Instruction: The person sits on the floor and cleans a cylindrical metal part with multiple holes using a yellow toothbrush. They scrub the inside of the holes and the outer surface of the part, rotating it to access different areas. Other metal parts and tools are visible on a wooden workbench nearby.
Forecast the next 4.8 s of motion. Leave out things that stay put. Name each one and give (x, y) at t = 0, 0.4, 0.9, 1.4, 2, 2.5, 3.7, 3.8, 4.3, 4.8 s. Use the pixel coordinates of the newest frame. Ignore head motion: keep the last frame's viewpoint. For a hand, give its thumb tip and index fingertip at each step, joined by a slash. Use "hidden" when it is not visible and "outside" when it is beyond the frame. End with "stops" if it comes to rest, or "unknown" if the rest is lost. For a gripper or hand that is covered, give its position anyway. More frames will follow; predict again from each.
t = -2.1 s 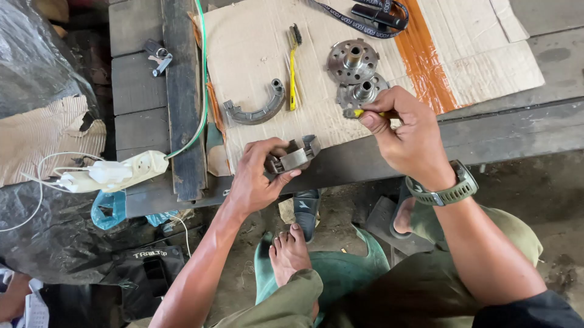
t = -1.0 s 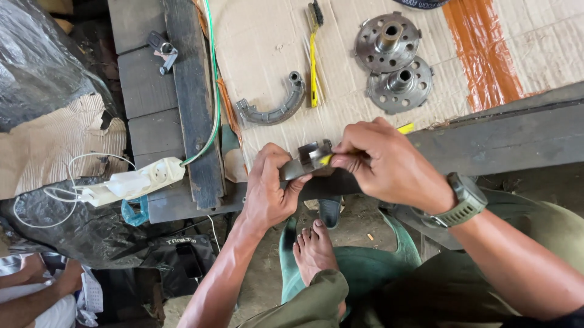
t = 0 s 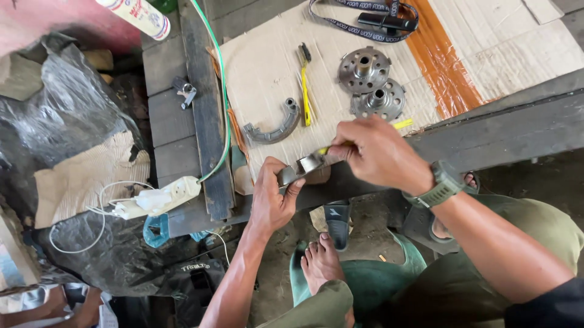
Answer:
cylindrical metal part with holes: (303, 169) (300, 172) (306, 170) (304, 174) (303, 173) (306, 171) (300, 174) (296, 174) (307, 182) (310, 189)
yellow toothbrush: (327, 150) (312, 165) (325, 155) (314, 171) (316, 171) (324, 154) (358, 155) (354, 162) (340, 172) (343, 180)
left hand: (301, 178)/(286, 175) (301, 177)/(287, 177) (304, 179)/(288, 178) (307, 180)/(292, 181) (306, 183)/(289, 181) (304, 183)/(287, 182) (298, 189)/(292, 186) (293, 189)/(287, 189) (313, 203)/(304, 206) (328, 224)/(288, 167)
right hand: (332, 151)/(339, 159) (323, 162)/(327, 174) (330, 151)/(345, 155) (317, 169)/(331, 174) (321, 168)/(334, 175) (333, 155)/(341, 160) (354, 159)/(351, 151) (349, 164)/(346, 157) (333, 174)/(327, 165) (341, 185)/(338, 179)

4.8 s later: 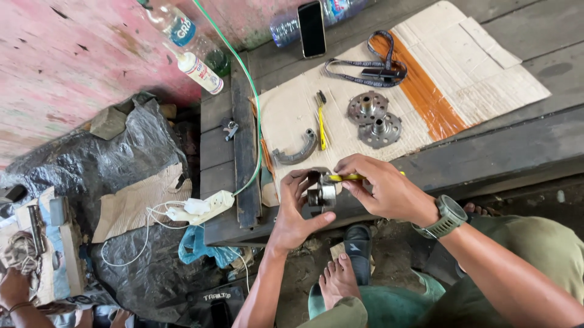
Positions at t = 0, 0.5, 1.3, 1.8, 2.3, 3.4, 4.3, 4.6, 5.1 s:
cylindrical metal part with holes: (322, 190) (320, 190) (300, 208) (297, 217) (300, 221) (305, 232) (312, 226) (319, 219) (325, 215)
yellow toothbrush: (347, 178) (335, 193) (324, 203) (321, 225) (326, 227) (334, 234) (338, 229) (348, 223) (361, 216)
left hand: (337, 219)/(305, 174) (334, 214)/(303, 166) (313, 227)/(290, 182) (308, 236)/(287, 192) (310, 241)/(291, 196) (315, 257)/(297, 207) (323, 245)/(306, 202) (331, 239)/(311, 197) (338, 232)/(320, 191)
right hand: (345, 182)/(342, 177) (346, 196)/(345, 196) (328, 208)/(329, 209) (319, 228)/(321, 232) (327, 229)/(327, 233) (333, 236)/(331, 239) (338, 231)/(337, 236) (348, 224)/(345, 229) (356, 222)/(360, 220)

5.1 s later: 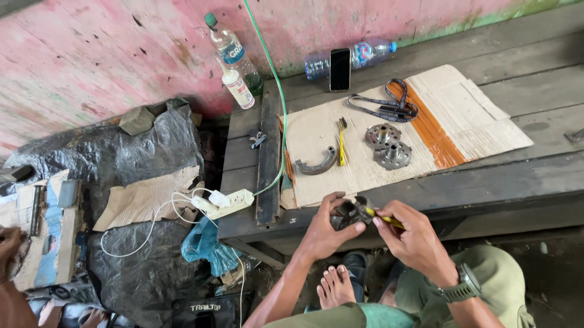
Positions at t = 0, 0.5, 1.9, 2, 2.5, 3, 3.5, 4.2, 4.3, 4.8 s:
cylindrical metal part with holes: (349, 213) (342, 216) (322, 219) (321, 218) (316, 221) (311, 222) (318, 217) (315, 207) (318, 204) (341, 210)
yellow toothbrush: (381, 217) (375, 220) (351, 218) (349, 219) (344, 222) (337, 226) (351, 219) (364, 206) (360, 208) (375, 214)
left hand: (361, 226)/(344, 195) (355, 228)/(339, 197) (337, 232)/(318, 197) (335, 231)/(318, 196) (327, 237)/(311, 200) (326, 239)/(308, 199) (333, 236)/(315, 192) (322, 223)/(317, 179) (324, 225)/(320, 177) (342, 231)/(343, 182)
right hand: (377, 221)/(380, 220) (369, 226)/(374, 226) (348, 221)/(344, 216) (346, 222)/(341, 216) (341, 224)/(336, 217) (331, 228)/(327, 222) (344, 221)/(341, 217) (356, 207)/(355, 205) (352, 208)/(352, 207) (368, 214)/(368, 215)

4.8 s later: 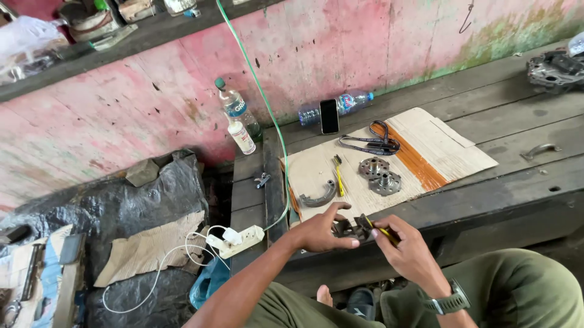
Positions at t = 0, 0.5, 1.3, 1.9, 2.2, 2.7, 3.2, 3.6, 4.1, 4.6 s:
cylindrical metal part with holes: (351, 229) (358, 219) (392, 227) (344, 210) (348, 209) (348, 208) (350, 209) (344, 213) (356, 244) (356, 257)
yellow toothbrush: (381, 231) (382, 215) (416, 224) (377, 217) (388, 210) (371, 189) (386, 207) (389, 214) (354, 250) (357, 260)
left hand: (356, 245)/(349, 205) (368, 232)/(357, 197) (390, 232)/(383, 202) (346, 214)/(333, 198) (353, 217)/(332, 199) (360, 219)/(329, 201) (360, 222)/(330, 201) (336, 221)/(327, 201) (332, 246)/(341, 227) (331, 255)/(345, 233)
right hand: (375, 232)/(375, 233) (377, 219)/(374, 216) (419, 229)/(416, 225) (383, 224)/(379, 220) (394, 217)/(391, 214) (377, 193)/(373, 190) (393, 213)/(388, 208) (397, 222)/(394, 217) (358, 254)/(354, 252) (361, 263)/(356, 260)

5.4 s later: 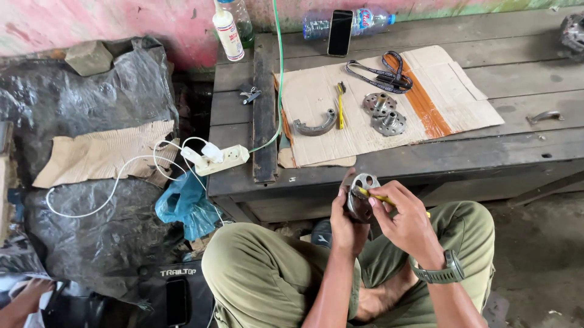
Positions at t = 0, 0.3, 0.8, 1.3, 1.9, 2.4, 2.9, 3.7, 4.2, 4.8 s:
cylindrical metal part with holes: (362, 197) (358, 202) (343, 203) (341, 204) stops
yellow toothbrush: (375, 196) (369, 199) (351, 203) (363, 202) (350, 202) (345, 207) (340, 206) (344, 204) (349, 207) (353, 201)
left hand: (343, 193)/(351, 172) (338, 193)/(353, 177) (321, 197)/(338, 181) (313, 196)/(333, 177) (306, 195)/(329, 175) (313, 196)/(330, 177) stops
right hand: (373, 200)/(366, 194) (370, 204)/(364, 197) (354, 207)/(352, 205) (367, 208)/(359, 199) (356, 207)/(359, 204) (350, 211)/(355, 214) (347, 210)/(349, 211) (350, 208)/(352, 210) (354, 212)/(357, 214) (358, 205)/(360, 207)

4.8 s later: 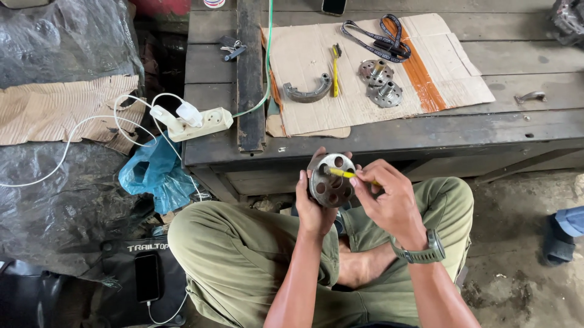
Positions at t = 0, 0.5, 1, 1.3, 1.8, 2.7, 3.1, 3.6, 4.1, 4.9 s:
yellow toothbrush: (349, 175) (353, 168) (350, 180) (345, 180) (337, 185) (340, 174) (338, 173) (354, 186) (356, 181) (358, 180)
left hand: (303, 173)/(322, 148) (304, 174)/(325, 149) (301, 175)/(319, 151) (301, 180)/(317, 153) (295, 180)/(311, 154) (298, 178)/(316, 152) (295, 179)/(317, 152) (299, 181)/(317, 153) (293, 177)/(321, 153) (297, 179)/(322, 155)
right hand: (355, 180)/(357, 183) (360, 173)/(361, 177) (352, 187)/(358, 192) (348, 185)/(351, 192) (342, 192)/(347, 198) (342, 180)/(347, 185) (343, 180)/(347, 184) (357, 196)/(354, 185) (367, 187)/(357, 181) (367, 188)/(365, 188)

